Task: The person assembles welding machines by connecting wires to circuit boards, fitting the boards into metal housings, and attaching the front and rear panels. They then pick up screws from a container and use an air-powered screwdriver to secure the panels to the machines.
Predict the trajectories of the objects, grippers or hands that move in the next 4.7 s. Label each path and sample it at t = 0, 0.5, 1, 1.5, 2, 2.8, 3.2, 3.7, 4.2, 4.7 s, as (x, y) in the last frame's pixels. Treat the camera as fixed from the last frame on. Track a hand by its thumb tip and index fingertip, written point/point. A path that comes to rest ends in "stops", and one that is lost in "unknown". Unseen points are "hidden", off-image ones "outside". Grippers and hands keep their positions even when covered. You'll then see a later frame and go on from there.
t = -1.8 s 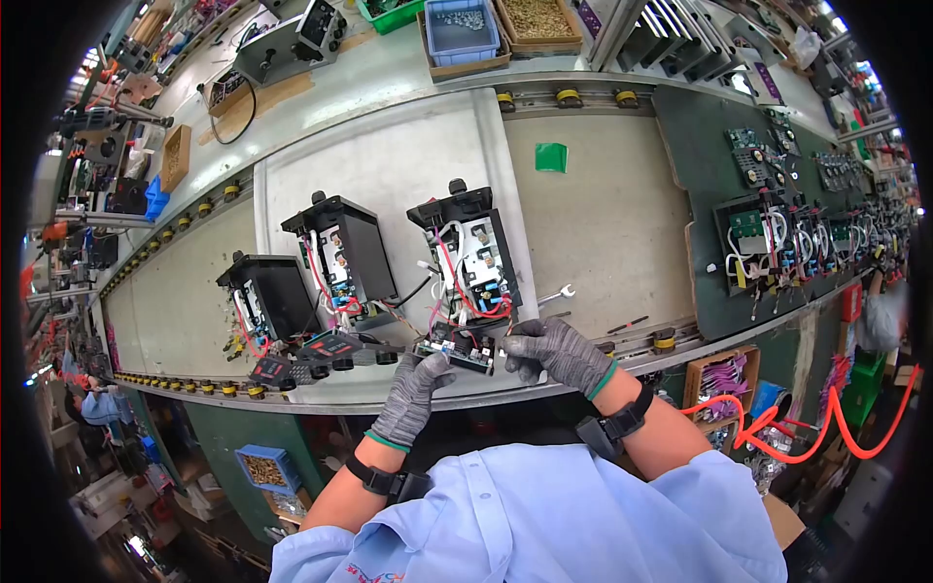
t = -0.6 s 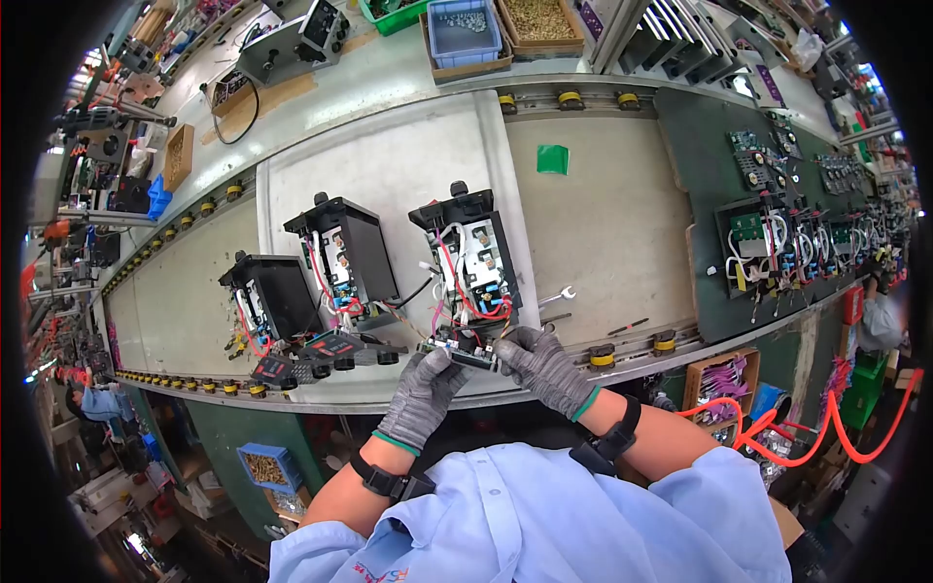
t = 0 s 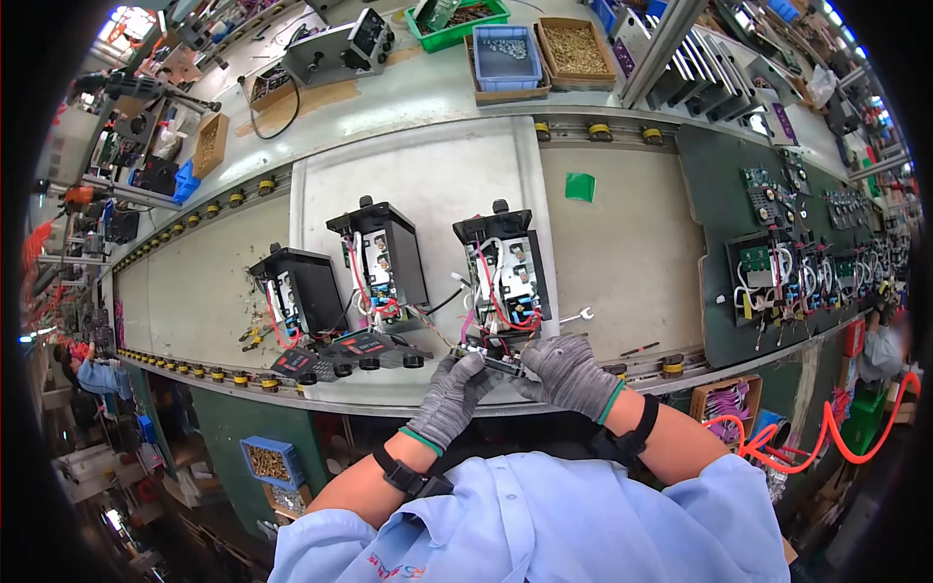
control panel with knobs: (494, 363) (494, 363) (511, 352) (492, 355) stops
control panel with knobs: (366, 347) (366, 347) (366, 347) (366, 347) (383, 344) (366, 347) (344, 353) (359, 354) (354, 352) (377, 347)
left hand: (473, 353)/(484, 346) (470, 348)/(479, 339) (487, 355)/(490, 337) (432, 391)/(426, 369) (339, 329)/(374, 346) (346, 348)/(363, 348) (341, 337)/(335, 332) (349, 328)/(345, 332) (344, 318)/(343, 326) (360, 345)/(366, 344)
right hand: (518, 382)/(533, 366) (535, 272)/(550, 266) (528, 256)/(542, 258) (527, 286)/(527, 275) (434, 354)/(437, 344) (338, 345)/(352, 328) (352, 366)/(332, 336) (365, 340)/(362, 329) (348, 325)/(344, 316) (362, 323)/(350, 323)

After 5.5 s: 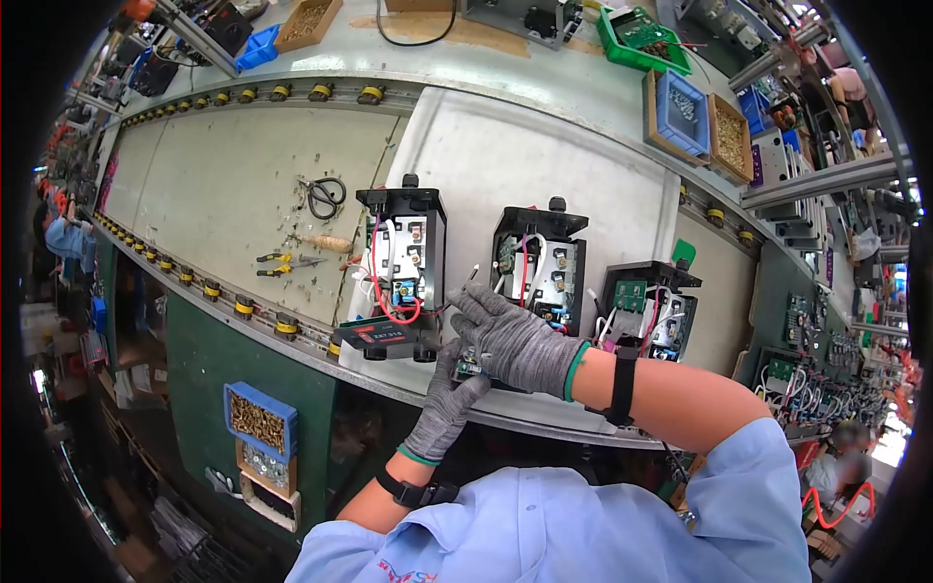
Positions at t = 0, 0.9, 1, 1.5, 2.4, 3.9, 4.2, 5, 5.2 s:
right hand: (485, 353)/(467, 334) (486, 355)/(467, 341) (487, 357)/(469, 341) (489, 357)/(470, 348) (539, 379)/(529, 383) (538, 349)/(534, 351) stops

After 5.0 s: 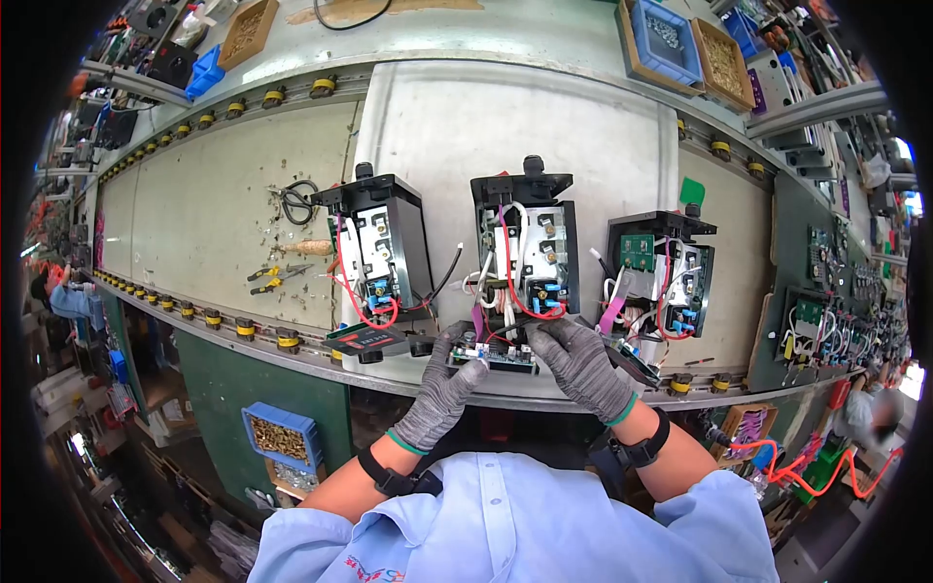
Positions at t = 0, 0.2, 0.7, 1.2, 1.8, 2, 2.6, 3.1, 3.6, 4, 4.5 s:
control panel with knobs: (496, 359) (496, 359) (495, 358) (496, 358) (501, 356) (498, 361) (499, 368) (496, 366) (501, 368) (524, 366) (512, 372)
left hand: (481, 363)/(467, 323) (482, 362)/(468, 325) (485, 366)/(465, 326) (481, 360)/(463, 325) (489, 358)/(463, 336) (472, 345)/(446, 323) (479, 322)/(452, 331) (497, 316)/(474, 315) (500, 318)/(470, 319) (524, 331)/(503, 331) (507, 357)/(485, 309)
right hand: (532, 339)/(529, 332) (536, 335)/(531, 329) (535, 339)/(529, 330) (538, 378)/(536, 340) (543, 381)/(548, 343) (540, 382)/(529, 361) (549, 364)/(528, 356) (535, 365)/(514, 355) (551, 374)/(528, 357) (594, 381)/(578, 365) (602, 368)/(599, 351)

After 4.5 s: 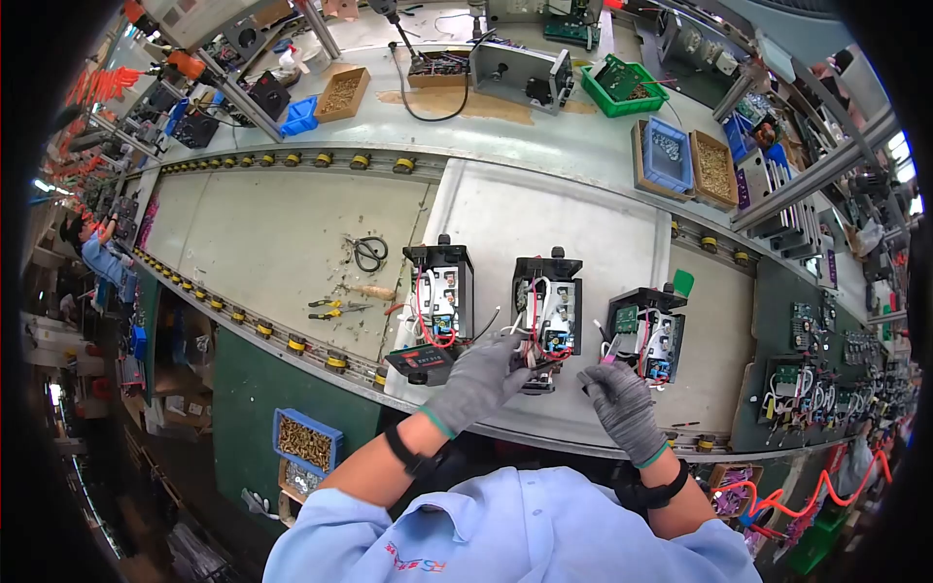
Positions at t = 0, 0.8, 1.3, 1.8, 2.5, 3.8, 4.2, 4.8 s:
open black welding machine: (547, 309) (556, 310) (579, 295) stops
control panel with knobs: (531, 383) (541, 383) (557, 369) stops
control panel with knobs: (420, 361) (420, 361) (420, 361) (435, 364) (434, 371) (422, 368) (422, 370) (444, 366)
left hand: (529, 372)/(517, 339) (539, 374)/(529, 367) (518, 406)/(489, 384) (403, 346)/(423, 359) (417, 364)/(415, 354) (419, 365)/(421, 356) (414, 355)/(406, 360) (416, 360)/(423, 341)
right hand: (593, 386)/(591, 373) (588, 266)/(580, 267) (565, 315)/(554, 296) (475, 352)/(481, 336) (491, 376)/(490, 359) (448, 402)/(442, 387) (451, 400)/(440, 381) (481, 370)/(482, 348)

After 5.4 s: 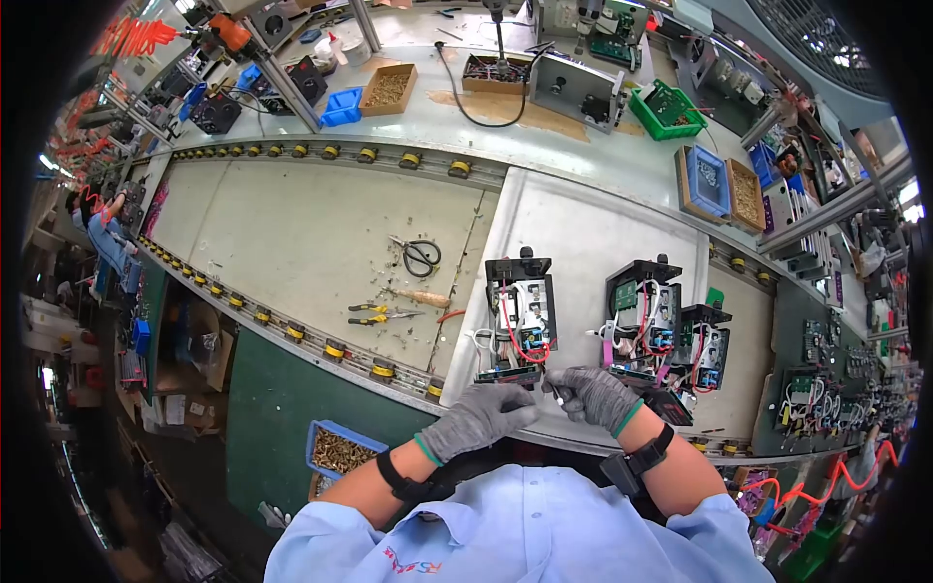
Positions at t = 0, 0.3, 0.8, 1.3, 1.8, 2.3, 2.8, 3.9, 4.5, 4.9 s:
control panel with knobs: (510, 377) (510, 377) (510, 377) (510, 377) (519, 377) (513, 394) (512, 399) (505, 391) stops
left hand: (535, 407)/(526, 403) (558, 399)/(541, 406) (528, 387)/(514, 383) (506, 374)/(499, 380) (496, 372)/(499, 381) (500, 398)/(493, 384) (498, 399)/(492, 383) (498, 386)/(494, 383) stops
right hand: (552, 377)/(551, 390) (554, 361)/(551, 373) (534, 381)/(528, 367) (518, 374)/(512, 364) (506, 349)/(498, 342) (501, 372)/(493, 363) (503, 374)/(492, 370) (544, 396)/(552, 392) (544, 400)/(557, 397) (544, 377)/(543, 383)

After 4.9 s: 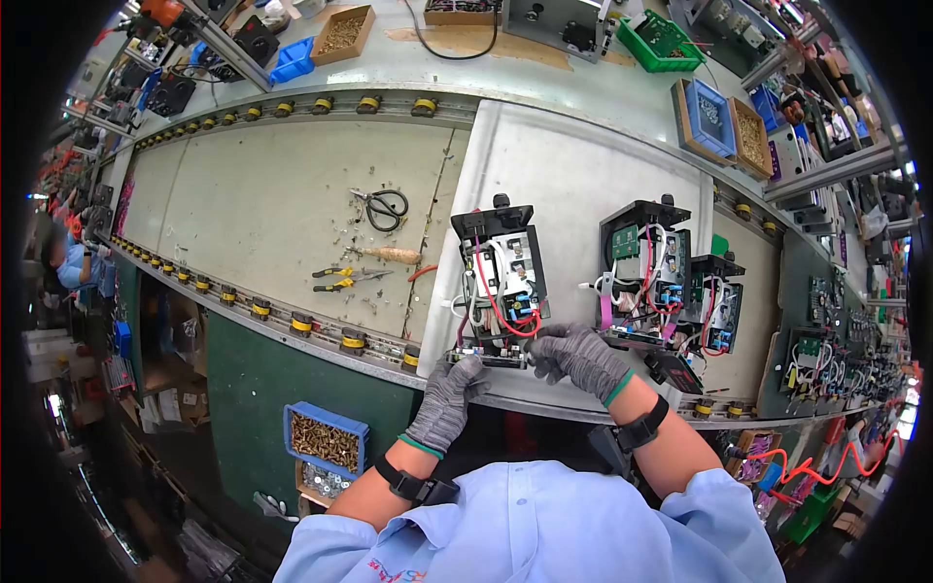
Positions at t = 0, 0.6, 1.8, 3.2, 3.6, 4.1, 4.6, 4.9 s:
right hand: (531, 345)/(531, 350) (521, 343)/(522, 343) (530, 364)/(530, 341) (524, 345)/(523, 338) (527, 341)/(520, 330) (532, 361)/(532, 341) (523, 374)/(534, 351) (520, 377)/(530, 353)

